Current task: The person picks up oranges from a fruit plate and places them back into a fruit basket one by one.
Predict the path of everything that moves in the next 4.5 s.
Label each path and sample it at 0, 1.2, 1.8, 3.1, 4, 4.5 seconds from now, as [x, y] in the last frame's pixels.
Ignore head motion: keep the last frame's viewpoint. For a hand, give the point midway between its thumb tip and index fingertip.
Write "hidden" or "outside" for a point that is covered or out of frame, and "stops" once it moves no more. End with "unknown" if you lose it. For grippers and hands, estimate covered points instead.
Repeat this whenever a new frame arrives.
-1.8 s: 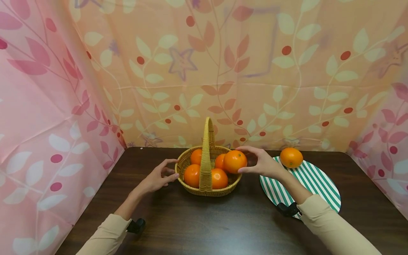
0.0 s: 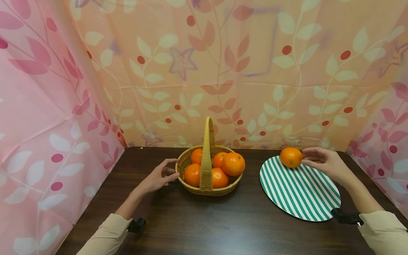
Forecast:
smaller orange: [291, 157] [292, 157] [285, 152] [233, 141] [222, 144] [221, 144]
right hand: [304, 158] [295, 155] [288, 150] [235, 139] [225, 142] [225, 142]

